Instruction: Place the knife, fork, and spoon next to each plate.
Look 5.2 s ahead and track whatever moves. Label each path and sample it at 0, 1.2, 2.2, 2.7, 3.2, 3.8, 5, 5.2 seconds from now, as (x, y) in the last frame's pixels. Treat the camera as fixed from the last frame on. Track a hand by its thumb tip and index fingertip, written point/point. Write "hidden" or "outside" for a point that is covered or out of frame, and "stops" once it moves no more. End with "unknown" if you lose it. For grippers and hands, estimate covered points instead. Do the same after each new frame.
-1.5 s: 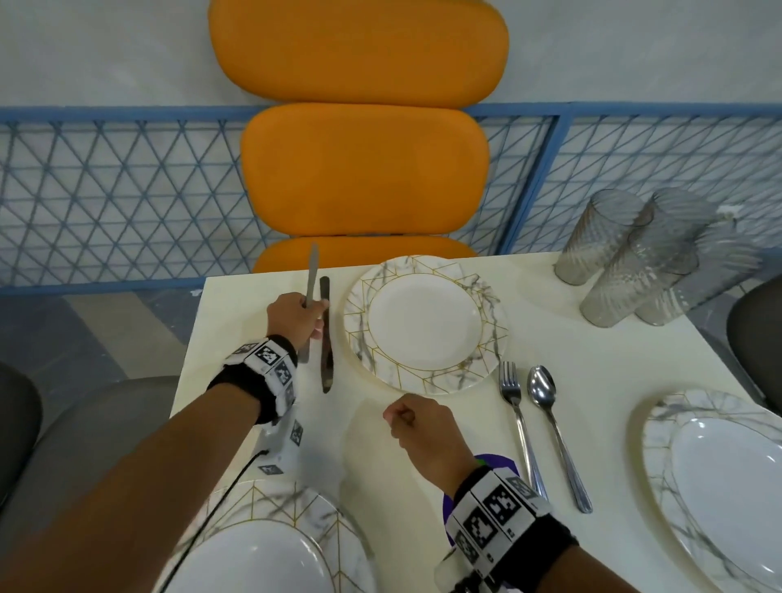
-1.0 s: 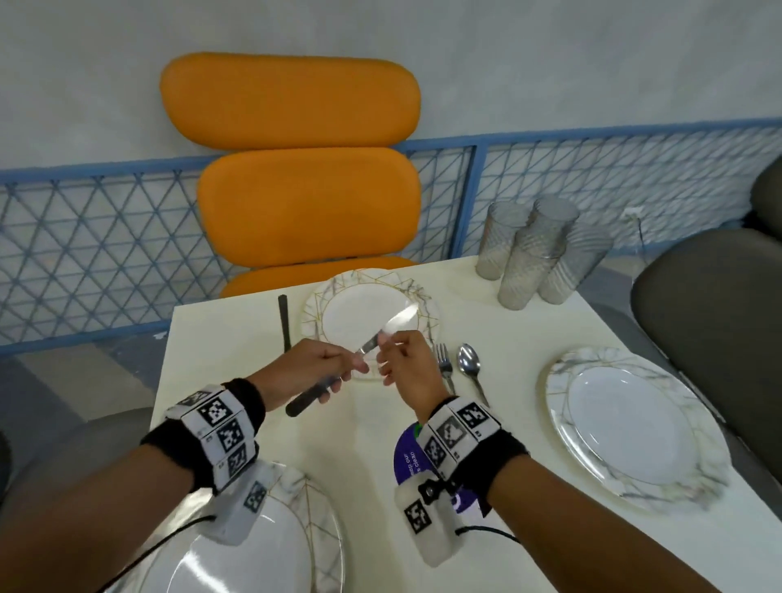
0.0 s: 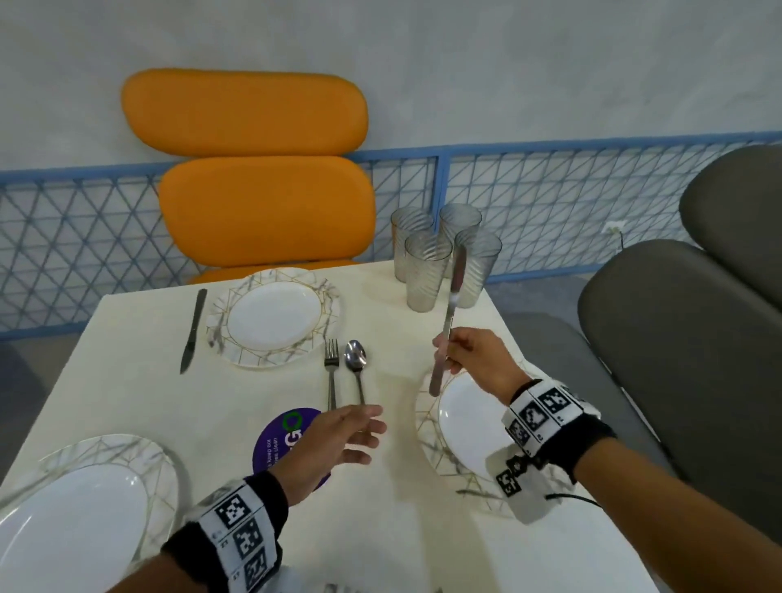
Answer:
table knife: (447, 323) (458, 344) stops
bunch of spoons: (358, 377) (358, 377) (362, 388) (340, 409) (355, 380) (344, 385) (339, 395) (341, 397)
metal spoon: hidden hidden hidden hidden hidden (448, 308) (451, 329) (457, 331)
left hand: (371, 409)/(387, 411) (298, 433)/(307, 451) (322, 443)/(335, 442) (342, 403)/(363, 415) (362, 378)/(370, 384) (350, 376)/(356, 388) (346, 388)/(351, 395) (348, 389)/(352, 395)
right hand: (443, 345)/(432, 347) (482, 330)/(478, 331) (365, 394)/(367, 399) (345, 410)/(354, 429) (378, 411)/(389, 412) (484, 308)/(491, 312) (481, 323)/(487, 317) (487, 315)/(495, 308)

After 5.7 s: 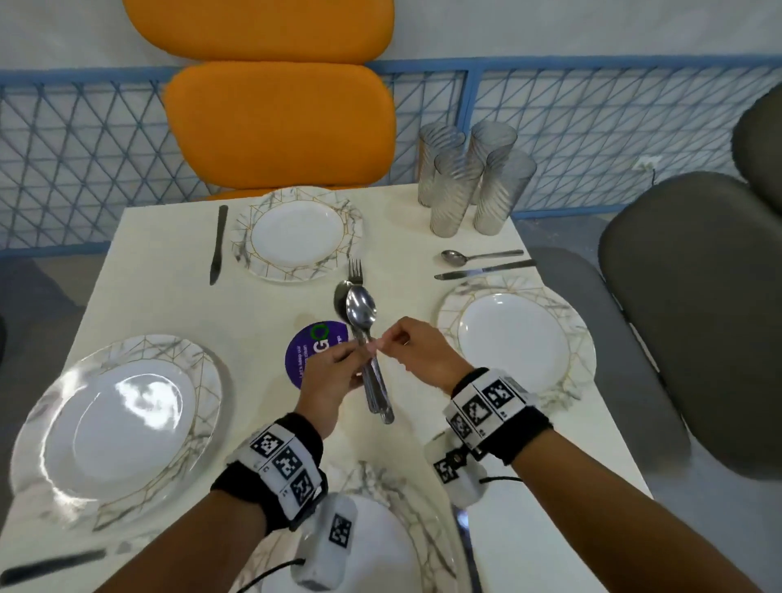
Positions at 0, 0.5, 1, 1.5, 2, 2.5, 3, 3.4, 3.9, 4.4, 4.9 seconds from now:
bunch of spoons: (368, 348) (375, 443) (337, 457) (331, 494) (270, 505) (76, 555) hidden hidden hidden hidden hidden
metal spoon: hidden hidden hidden hidden hidden hidden (84, 579) (98, 584) (104, 578) (85, 577) (85, 577)
metal spoon: hidden hidden hidden hidden hidden hidden (40, 565) (42, 554) (46, 546) (21, 514) (128, 327)
left hand: (375, 343)/(380, 348) (377, 435)/(386, 441) (331, 464)/(348, 478) (331, 490)/(349, 495) (276, 507)/(285, 512) (85, 549)/(100, 551) outside (31, 592)/outside (43, 583)/outside (2, 532)/(4, 556) (125, 333)/(145, 332)
right hand: (376, 336)/(385, 342) (387, 455)/(384, 458) (511, 575)/(499, 582) (504, 571)/(513, 592) (363, 500)/(362, 502) (107, 546)/(101, 559) (89, 578)/(74, 586) outside outside outside (110, 418)/(109, 424)

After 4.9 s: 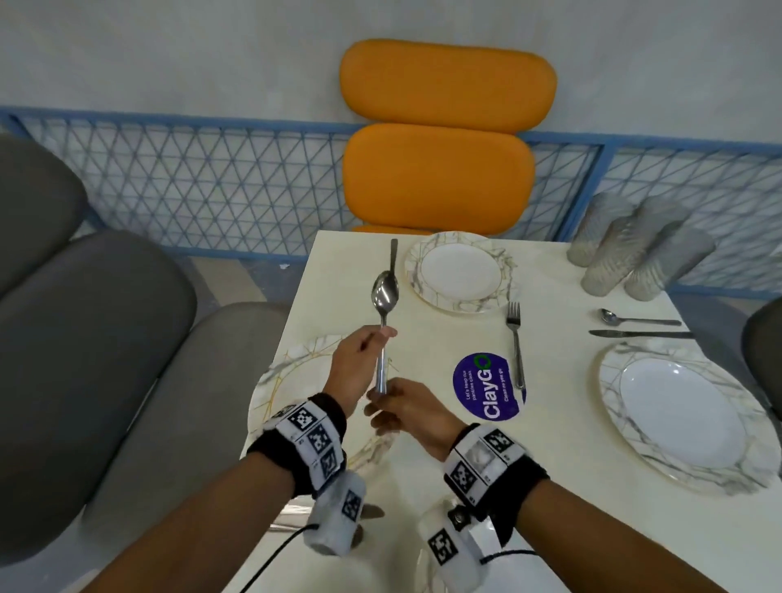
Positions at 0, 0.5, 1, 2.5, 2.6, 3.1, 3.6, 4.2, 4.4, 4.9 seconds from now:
metal spoon: (384, 328) (387, 286) (371, 258) (380, 266) stops
bunch of forks: (517, 348) (517, 348) (517, 348) (527, 356) (524, 350) (490, 345) (474, 346) (493, 399) (515, 416) (536, 432)
metal fork: hidden hidden hidden hidden hidden hidden hidden (653, 426) (720, 491) (706, 516)
left hand: (383, 332)/(398, 334) (380, 292)/(387, 275) (372, 259)/(369, 271) (417, 288)/(426, 290) (447, 306)/(456, 309) (498, 330)/(500, 343) (481, 328)/(484, 341) (509, 387)/(515, 401) (534, 403)/(540, 415) (558, 420)/(568, 433)
right hand: (367, 396)/(368, 401) (419, 311)/(411, 318) (438, 271)/(436, 276) (522, 343)/(528, 354) (520, 337)/(526, 348) (486, 338)/(493, 345) (473, 357)/(481, 362) (683, 448)/(672, 442) (752, 516)/(755, 507) (747, 525)/(733, 512)

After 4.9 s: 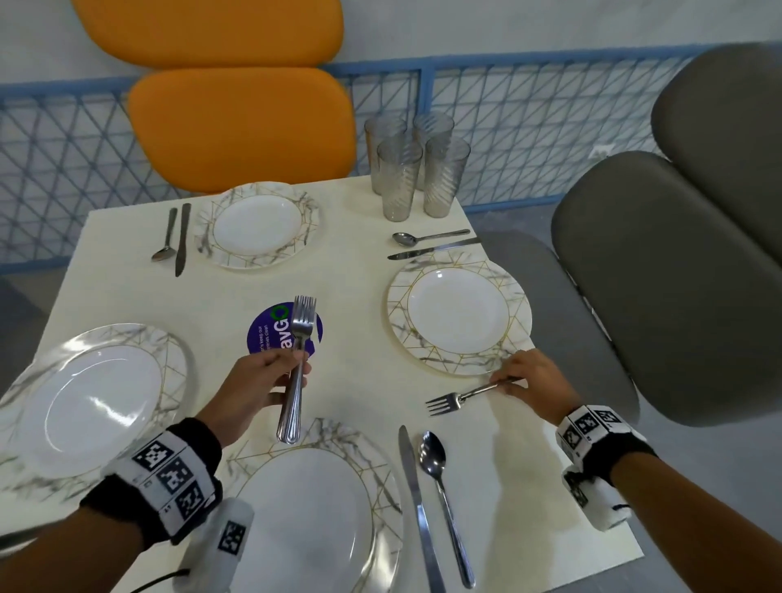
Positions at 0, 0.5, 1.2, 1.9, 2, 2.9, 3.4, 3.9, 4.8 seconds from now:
bunch of forks: (297, 367) (301, 381) (220, 479) outside outside outside (6, 530) (16, 384) hidden
left hand: (300, 350)/(311, 361) (306, 363)/(315, 373) (258, 443)/(267, 443) outside outside outside (89, 476)/(101, 491) (82, 369)/(97, 376) (110, 304)/(117, 308)
right hand: (500, 390)/(492, 383) (502, 391)/(499, 381) (256, 451)/(263, 446) outside outside outside (83, 515)/(100, 524) (80, 396)/(70, 396) (151, 376)/(132, 376)

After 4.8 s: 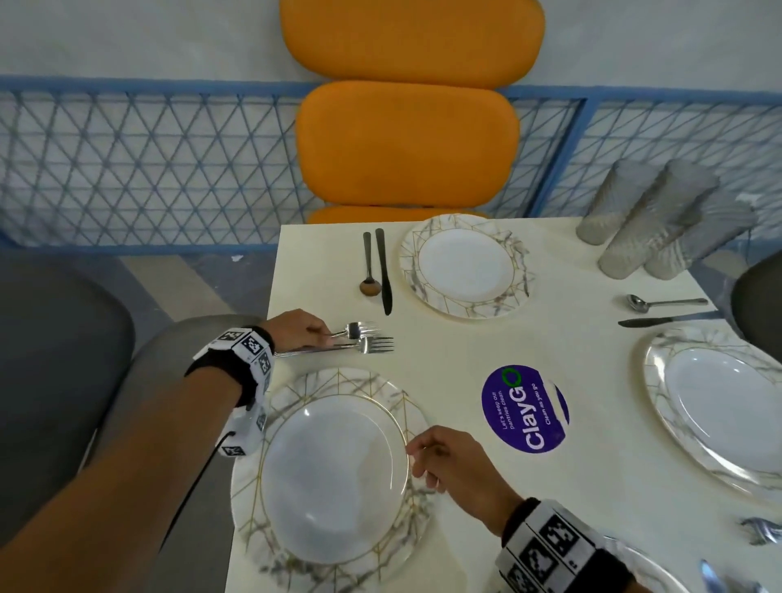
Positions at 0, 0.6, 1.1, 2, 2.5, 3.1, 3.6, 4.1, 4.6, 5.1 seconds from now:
metal fork: (332, 334) (334, 318) (487, 334) (625, 325) (579, 272) (553, 261) stops
left hand: (333, 342)/(330, 344) (340, 326)/(338, 322) (484, 324)/(485, 334) (606, 318)/(597, 313) (572, 269)/(568, 277) (542, 253)/(517, 249) (557, 252)/(530, 250) (549, 248)/(525, 235) (559, 247)/(523, 244) (560, 251)/(535, 242)
right hand: (421, 454)/(407, 454) (424, 457)/(410, 458) (512, 390)/(507, 388) (633, 285)/(654, 278) (617, 276)/(620, 273) (616, 318)/(627, 311) (617, 319)/(631, 312) (621, 319)/(649, 290) (659, 300)/(674, 283) (729, 251)/outside

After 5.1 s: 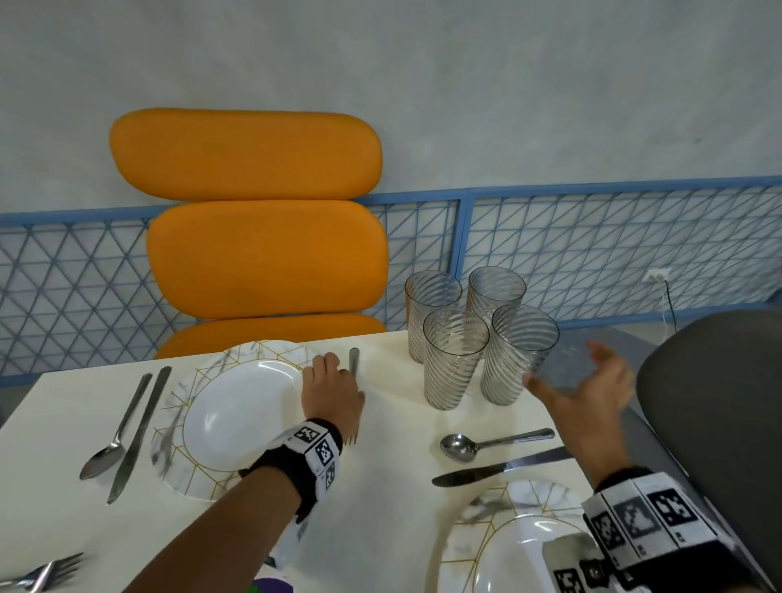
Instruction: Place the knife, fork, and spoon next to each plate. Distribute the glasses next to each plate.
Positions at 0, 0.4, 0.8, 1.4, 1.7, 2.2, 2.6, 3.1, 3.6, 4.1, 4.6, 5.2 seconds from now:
ribbed clear glass: (452, 358) (452, 358) (452, 358) (451, 352) (448, 352) (388, 422) outside outside outside hidden hidden hidden
ribbed clear glass: (517, 355) (517, 355) (515, 353) (514, 357) (510, 361) (483, 369) (392, 465) (378, 498) (369, 493) stops
ribbed clear glass: (430, 312) (430, 312) (430, 312) (430, 312) (430, 312) (430, 312) (430, 312) (430, 312) (430, 312) (430, 312) (428, 316) (403, 308)
left hand: (363, 384)/(339, 373) (361, 385)/(342, 376) (373, 380)/(340, 373) (478, 383)/(422, 339) (469, 379)/(421, 351) (422, 463)/(374, 390) outside outside outside (420, 327)/(397, 266) (438, 323)/(404, 257) (419, 312)/(381, 261)
right hand: (524, 382)/(583, 343) (518, 387)/(565, 352) (494, 370)/(551, 328) (496, 361)/(551, 322) (497, 375)/(544, 332) (474, 394)/(529, 331) (380, 511)/(423, 413) (366, 555)/(405, 449) (406, 543)/(437, 412) (489, 331)/(538, 288) (474, 315)/(532, 268) (471, 314)/(515, 269)

